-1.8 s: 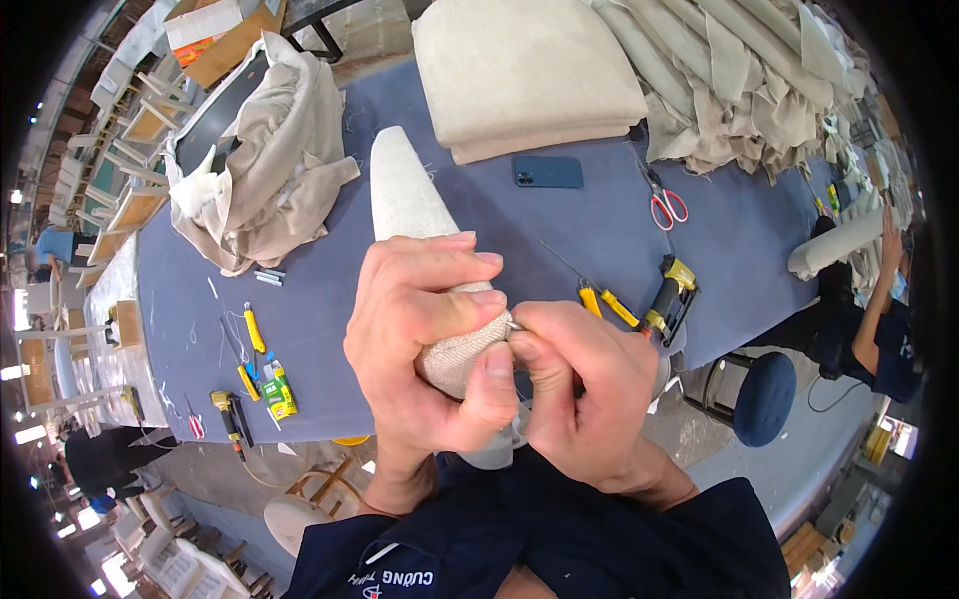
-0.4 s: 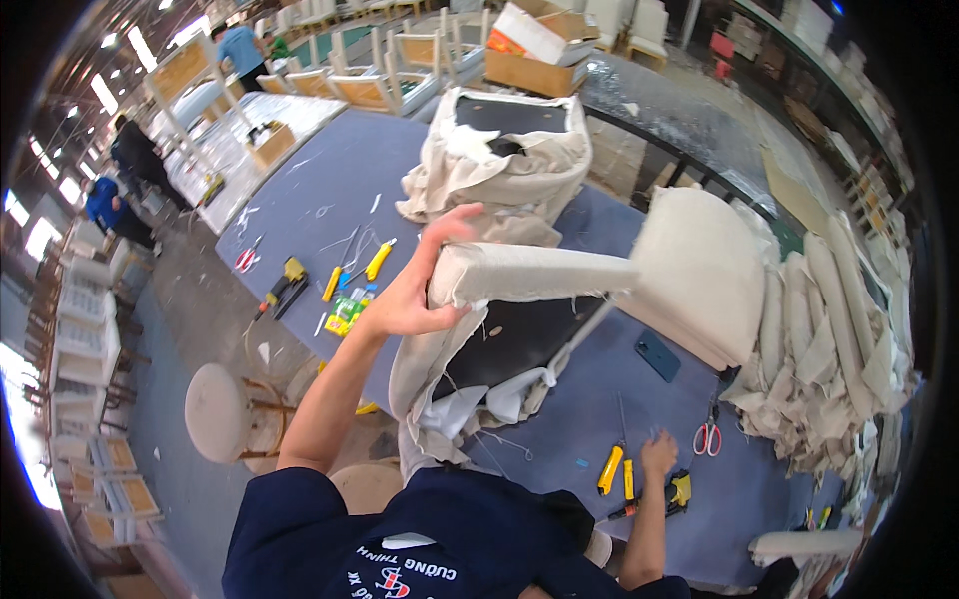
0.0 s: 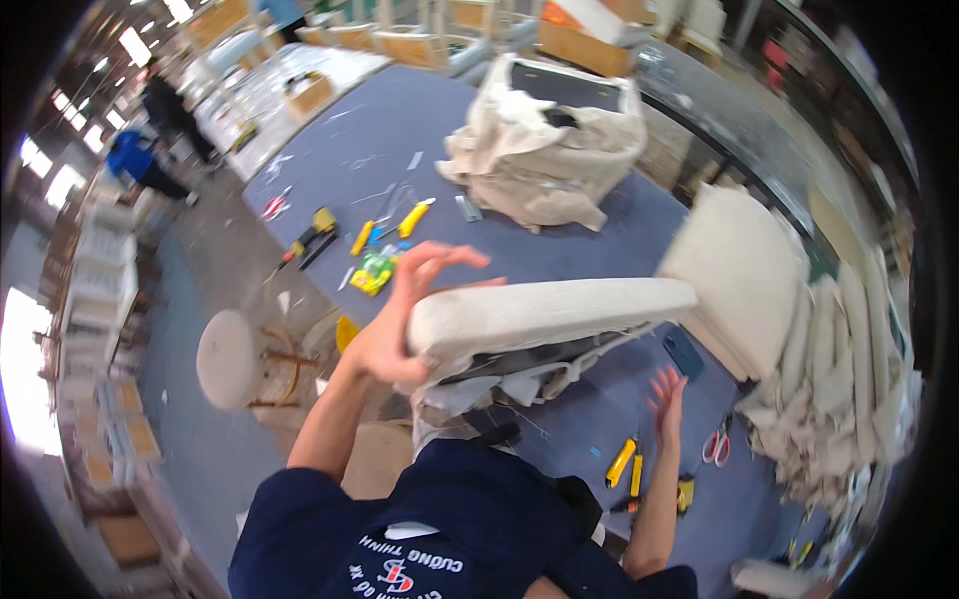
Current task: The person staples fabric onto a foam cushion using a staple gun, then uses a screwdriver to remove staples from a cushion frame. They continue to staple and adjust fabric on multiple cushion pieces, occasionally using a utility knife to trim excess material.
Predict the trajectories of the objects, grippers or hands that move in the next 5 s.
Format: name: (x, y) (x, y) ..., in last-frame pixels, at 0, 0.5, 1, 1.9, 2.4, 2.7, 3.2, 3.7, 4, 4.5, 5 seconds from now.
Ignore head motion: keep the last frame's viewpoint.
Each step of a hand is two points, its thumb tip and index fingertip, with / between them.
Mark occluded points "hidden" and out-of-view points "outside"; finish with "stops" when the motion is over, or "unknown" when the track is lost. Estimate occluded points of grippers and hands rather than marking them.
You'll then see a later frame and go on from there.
beige seat cushion with black base: (532, 337) (557, 307) (631, 360) (636, 361) (671, 420) (672, 430) (674, 433) (668, 430) (664, 423) (645, 356) (649, 381)
yellow and black staple gun: (674, 496) (674, 496) (674, 496) (668, 502) (746, 516) (699, 536) (697, 542) (709, 554) (686, 548) (678, 486) (657, 495)
left hand: (437, 366)/(446, 241) (393, 216)/(409, 210) (670, 314)/(687, 254) (678, 329)/(699, 326) (683, 444)/(754, 414) (673, 450)/(756, 431) (668, 447)/(753, 439) (688, 439)/(751, 389) (671, 385)/(702, 315) (674, 264)/(654, 232) (673, 279)/(658, 254)
right hand: (684, 379)/(668, 367) (670, 348)/(703, 313) (602, 362)/(684, 321) (660, 493)/(688, 511) (711, 531)/(721, 523) (671, 547)/(709, 512) (660, 545)/(698, 522) (660, 551)/(702, 524) (639, 530)/(681, 524) (619, 463)/(654, 443) (611, 475)/(641, 459)

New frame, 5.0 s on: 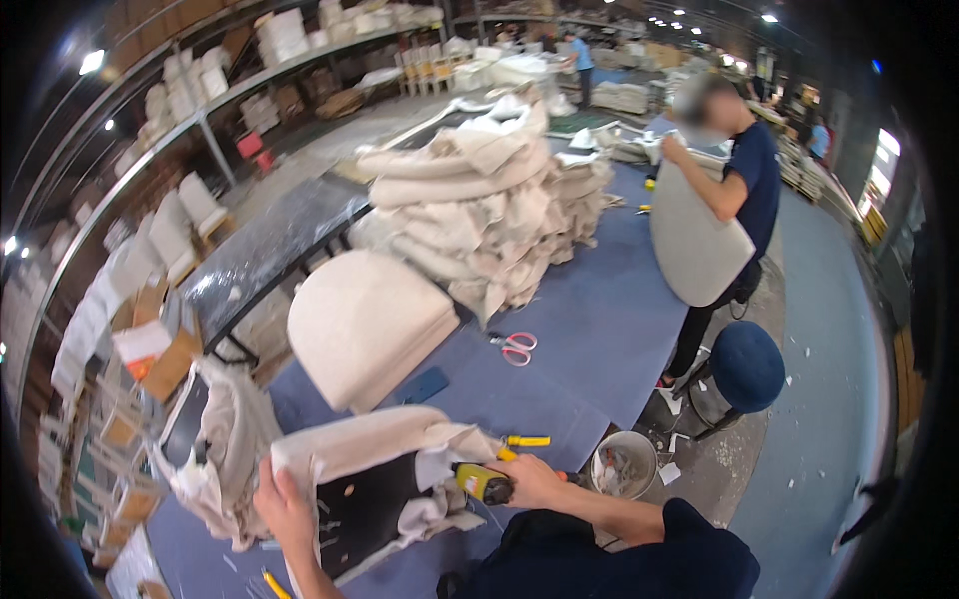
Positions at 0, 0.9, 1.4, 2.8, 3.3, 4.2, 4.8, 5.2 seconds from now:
beige seat cushion with black base: (375, 487) (405, 472) (407, 472) (287, 290) (345, 302) stops
beige seat cushion with black base: (199, 427) (199, 427) (199, 427) (199, 427) (199, 427) (207, 450) (372, 551) (372, 551)
yellow and black staple gun: (484, 482) (559, 438) (568, 445) (560, 411) stops
left hand: (281, 467)/(276, 459) (316, 432)/(312, 433) (348, 445)/(321, 427) (271, 390)/(281, 374) (379, 354)/(399, 355) (244, 460)/(250, 468) outside (368, 552)/(358, 548)
right hand: (492, 497)/(482, 468) (553, 457)/(570, 442) (560, 458)/(575, 442) (522, 360)/(512, 348) (492, 394)/(484, 391) (490, 467)/(486, 462) (455, 475)/(450, 469) (535, 445)/(530, 427)

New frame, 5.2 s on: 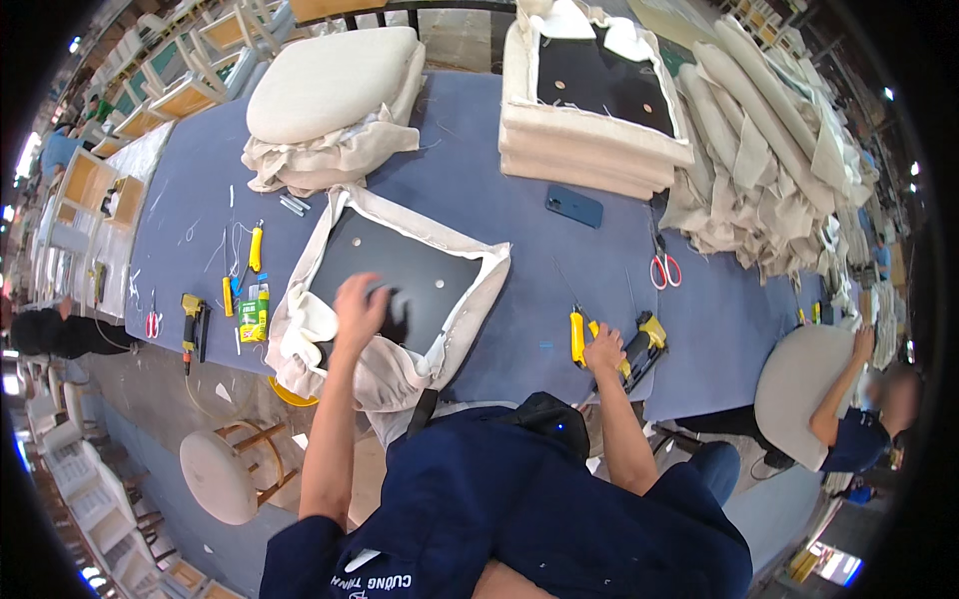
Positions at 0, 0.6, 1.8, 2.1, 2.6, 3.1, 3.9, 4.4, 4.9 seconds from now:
long yellow-handled screwdriver: (593, 326) (557, 382) (564, 363) (554, 374) (560, 367) (571, 362) stops
left hand: (386, 292)/(380, 280) (500, 296)/(498, 285) (497, 305)/(492, 307) (498, 307)/(490, 308) (503, 304)/(493, 308) stops
right hand: (589, 344)/(601, 327) (558, 394)/(550, 393) (574, 373)/(556, 389) (558, 386)/(544, 397) (566, 379)/(549, 390) (572, 370)/(565, 377) (573, 366)/(561, 381) (574, 366)/(561, 380) (572, 364)/(573, 371)

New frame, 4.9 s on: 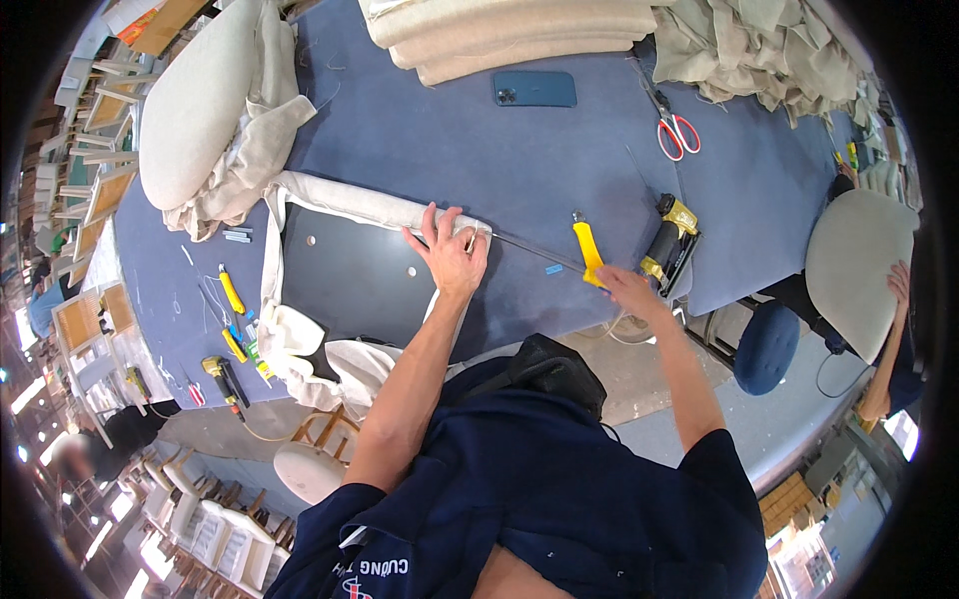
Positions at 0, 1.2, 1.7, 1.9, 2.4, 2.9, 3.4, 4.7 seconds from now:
beige seat cushion with black base: (360, 283) (344, 314) (358, 272) (357, 269) (377, 259) (381, 244) stops
long yellow-handled screwdriver: (587, 276) (556, 229) (443, 178) (474, 201) (595, 279) (606, 338) (595, 354) (598, 352)
left hand: (481, 235)/(476, 242) (348, 320)/(351, 320) (336, 364)/(350, 356) (323, 357)/(324, 363) (231, 202)/(227, 183) (509, 277)/(508, 271) (506, 281)/(503, 276) (505, 285)/(501, 283)
right hand: (593, 278)/(597, 281) (545, 245)/(552, 229) (430, 198)/(449, 187) (458, 219)/(477, 205) (578, 297)/(579, 290) (605, 348)/(611, 336) (599, 360)/(596, 352) (598, 354)/(596, 359)

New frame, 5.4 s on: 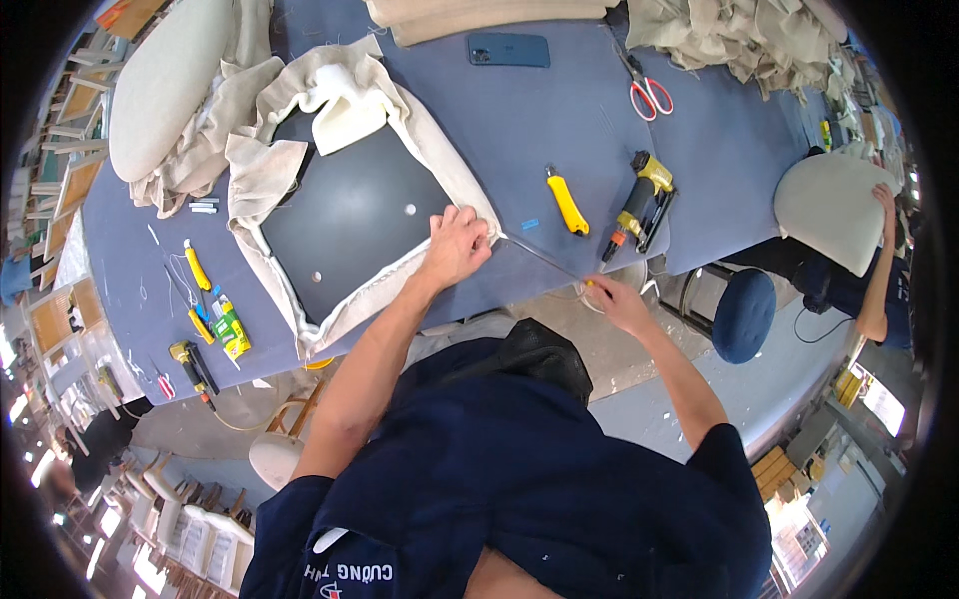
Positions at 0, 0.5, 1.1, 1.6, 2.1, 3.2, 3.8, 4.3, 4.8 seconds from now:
long yellow-handled screwdriver: (586, 282) (576, 275) (564, 297) (564, 298) (583, 262) (567, 277) (584, 258) (584, 257) hidden
left hand: (483, 248)/(479, 245) (484, 235)/(474, 235) (481, 231)/(477, 227) (482, 231)/(476, 228) (482, 229)/(473, 228) (501, 228)/(483, 215) (502, 230)/(484, 205) (473, 264)/(471, 262) (320, 360)/(298, 355)
right hand: (589, 289)/(587, 280) (576, 281)/(583, 263) (573, 293)/(560, 307) (572, 296)/(561, 309) (583, 267)/(593, 255) (564, 288)/(573, 270) (573, 271)/(583, 259) (582, 270)/(571, 275) (574, 169)/(588, 148)

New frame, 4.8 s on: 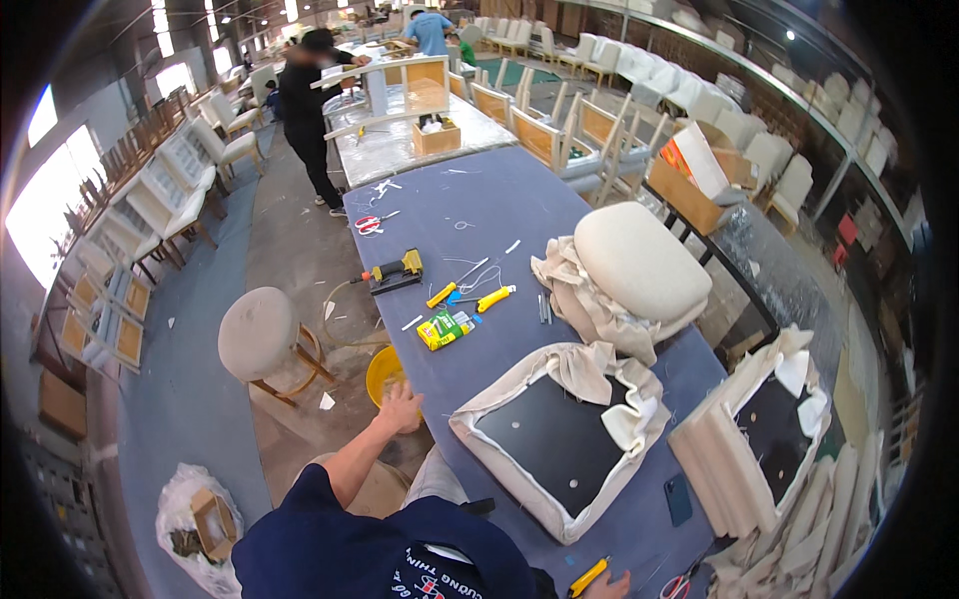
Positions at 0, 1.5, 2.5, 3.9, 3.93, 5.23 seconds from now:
beige seat cushion with black base: (557, 434) (632, 442) (637, 448) (619, 475) (620, 474) (628, 422)
left hand: (420, 415)/(420, 393) (645, 425)/(700, 395) (646, 428)/(700, 398) (656, 434)/(702, 422) (652, 429)/(692, 406) (671, 438)/(717, 416)
right hand: (609, 572)/(626, 573) (663, 441)/(714, 414) (666, 440)/(707, 415) (658, 543)/(649, 522) (663, 542)/(653, 518) (647, 469)/(696, 452)

